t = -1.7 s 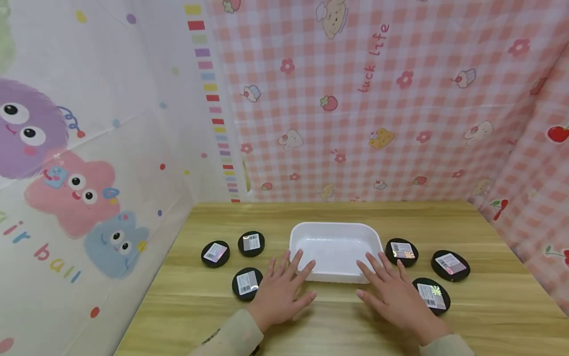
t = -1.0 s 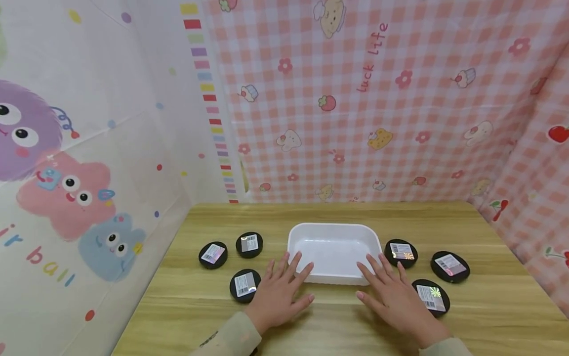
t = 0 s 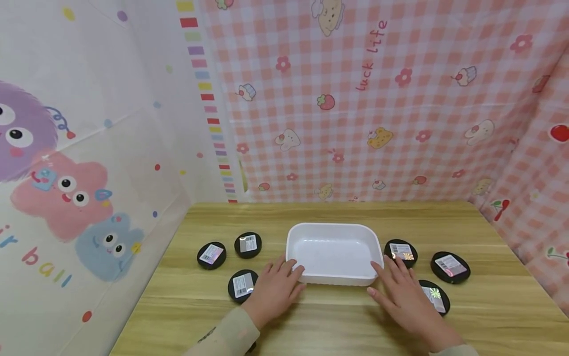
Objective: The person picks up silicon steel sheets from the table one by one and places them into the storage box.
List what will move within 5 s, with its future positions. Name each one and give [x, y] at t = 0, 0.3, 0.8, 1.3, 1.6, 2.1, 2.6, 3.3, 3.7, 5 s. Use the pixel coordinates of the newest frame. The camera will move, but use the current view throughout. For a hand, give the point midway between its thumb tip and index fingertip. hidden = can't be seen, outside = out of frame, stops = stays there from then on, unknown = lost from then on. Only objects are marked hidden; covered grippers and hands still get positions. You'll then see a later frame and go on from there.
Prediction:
right hand: [364, 271] [369, 272] [378, 271] [389, 273] [394, 276] [402, 279] [408, 281] [413, 287] [415, 288] [416, 292]

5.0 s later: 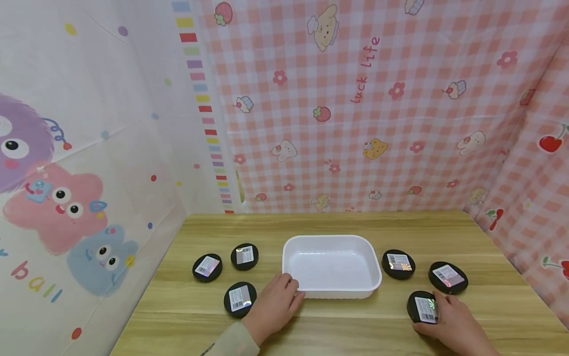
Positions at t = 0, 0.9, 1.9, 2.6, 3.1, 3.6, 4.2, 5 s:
round black sheet with barcode label: [425, 309] [423, 307] [416, 302] [408, 291] [402, 285] [397, 275] [387, 271] [365, 262]
right hand: [415, 302] [413, 301] [407, 294] [399, 285] [394, 279] [389, 269] [379, 266] [358, 259]

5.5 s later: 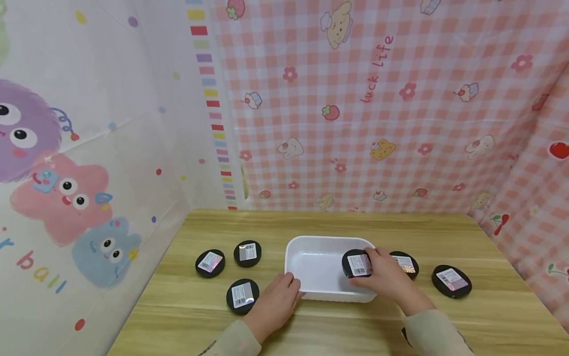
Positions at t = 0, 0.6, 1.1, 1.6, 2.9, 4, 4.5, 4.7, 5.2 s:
round black sheet with barcode label: [358, 265] [345, 261] [337, 260] [329, 259] [315, 263] [310, 269] [307, 273] stops
right hand: [352, 261] [339, 258] [330, 256] [323, 257] [312, 263] [306, 268] [304, 272] stops

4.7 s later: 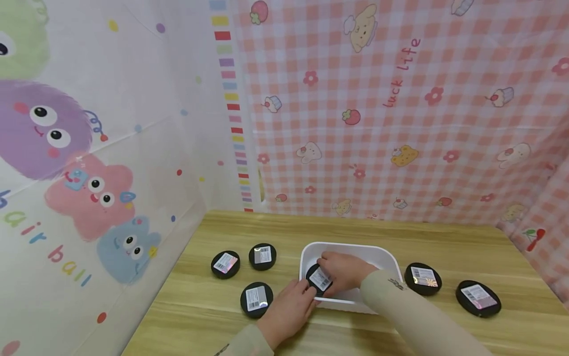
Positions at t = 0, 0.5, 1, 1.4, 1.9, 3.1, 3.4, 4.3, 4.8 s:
right hand: [317, 279] [317, 279] [317, 279] [319, 276] [319, 273] [327, 267] [330, 263] [337, 259] [345, 260]

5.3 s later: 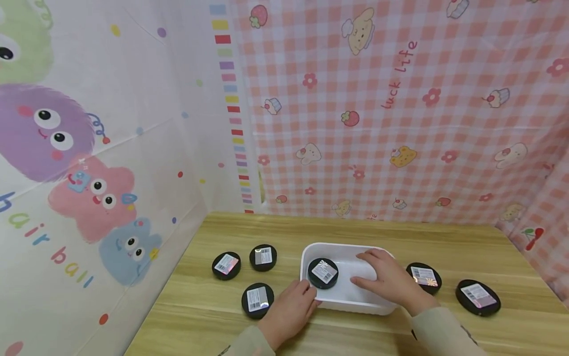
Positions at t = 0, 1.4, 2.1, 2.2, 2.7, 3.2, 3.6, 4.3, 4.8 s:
right hand: [349, 264] [373, 269] [381, 267] [382, 267] [391, 265] [398, 264] [402, 265] [405, 265] [407, 266]

